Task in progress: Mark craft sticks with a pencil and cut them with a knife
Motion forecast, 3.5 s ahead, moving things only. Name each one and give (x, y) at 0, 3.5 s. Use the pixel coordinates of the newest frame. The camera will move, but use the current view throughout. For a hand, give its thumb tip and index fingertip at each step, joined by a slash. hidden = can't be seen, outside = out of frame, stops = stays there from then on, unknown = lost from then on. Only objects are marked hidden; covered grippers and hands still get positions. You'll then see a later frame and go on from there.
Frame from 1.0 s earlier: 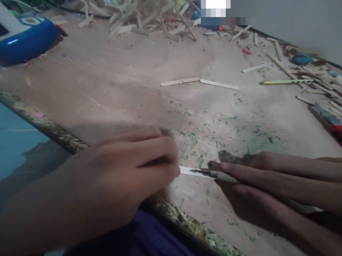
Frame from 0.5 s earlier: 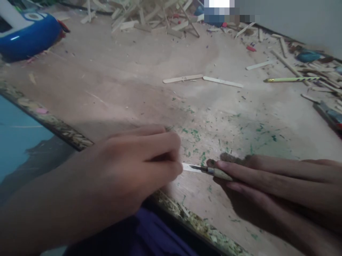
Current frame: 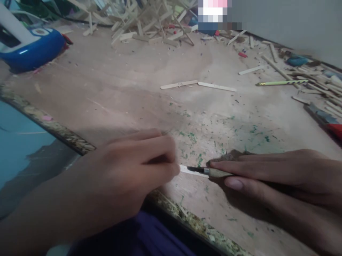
left hand: (150, 167)/(172, 182) (151, 166)/(161, 185)

